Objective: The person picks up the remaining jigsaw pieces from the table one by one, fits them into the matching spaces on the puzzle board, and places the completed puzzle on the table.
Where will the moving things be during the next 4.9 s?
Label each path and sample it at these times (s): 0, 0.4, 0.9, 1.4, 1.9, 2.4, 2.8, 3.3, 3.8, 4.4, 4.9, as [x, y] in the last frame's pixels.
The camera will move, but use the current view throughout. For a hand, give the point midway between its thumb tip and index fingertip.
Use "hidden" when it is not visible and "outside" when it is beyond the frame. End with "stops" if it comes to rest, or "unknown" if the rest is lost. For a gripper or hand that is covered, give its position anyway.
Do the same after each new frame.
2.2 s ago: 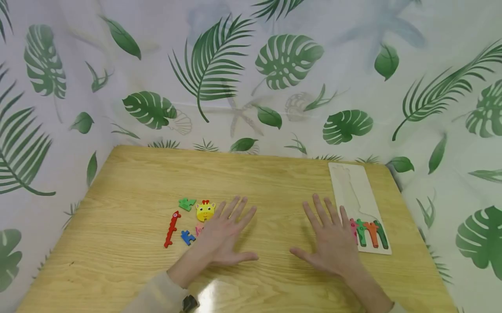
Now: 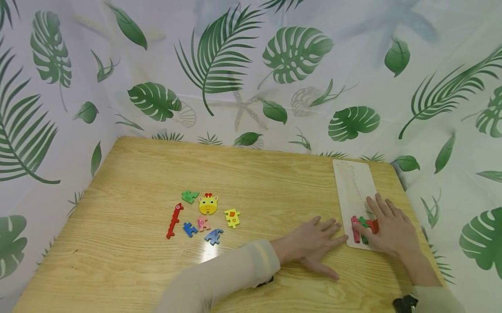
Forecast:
wooden giraffe puzzle board: [360, 203] [360, 203] [360, 202] [357, 203] [352, 203] [346, 204] [341, 205] [335, 206] [329, 207] [322, 207] [316, 207]

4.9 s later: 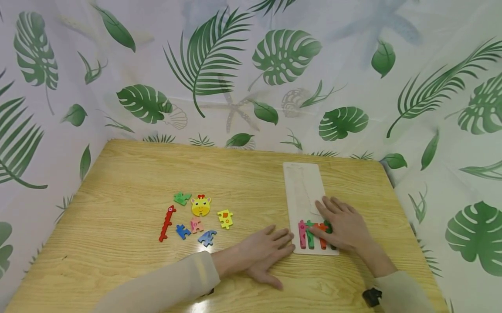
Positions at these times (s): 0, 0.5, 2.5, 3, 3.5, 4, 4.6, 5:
wooden giraffe puzzle board: [307, 206] [302, 207] [293, 209] stops
right hand: [316, 210] [312, 210] [311, 203] [310, 198] stops

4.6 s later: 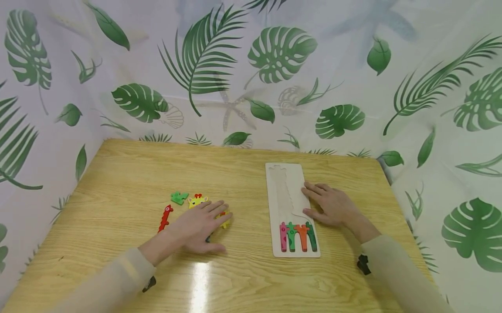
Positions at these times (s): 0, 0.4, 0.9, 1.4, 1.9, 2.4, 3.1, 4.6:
yellow giraffe head piece: [198, 203] [198, 203] [198, 203] [198, 203] [198, 205] [201, 205] [205, 201] [209, 201]
left hand: [239, 224] [230, 212] [219, 203] [213, 199] [212, 200] [216, 199] [219, 196] [221, 195]

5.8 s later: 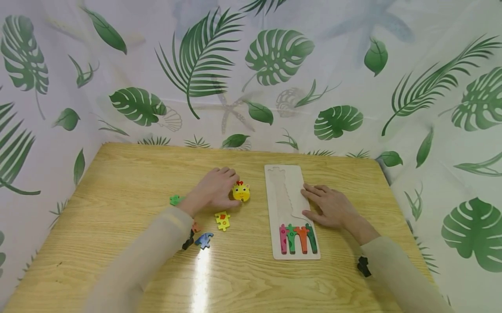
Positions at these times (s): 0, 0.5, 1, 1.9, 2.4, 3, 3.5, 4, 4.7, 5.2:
yellow giraffe head piece: [241, 192] [253, 190] [263, 186] [275, 180] [277, 177] stops
left hand: [249, 188] [260, 186] [269, 183] [278, 178] [280, 175] stops

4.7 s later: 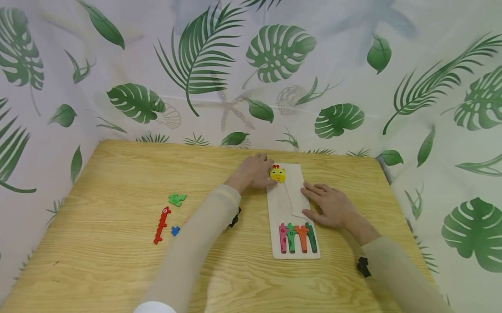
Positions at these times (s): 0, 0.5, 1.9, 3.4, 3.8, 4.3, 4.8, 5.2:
left hand: [281, 170] [280, 171] [265, 179] [225, 187] [216, 197] [200, 211] [192, 222] [192, 226]

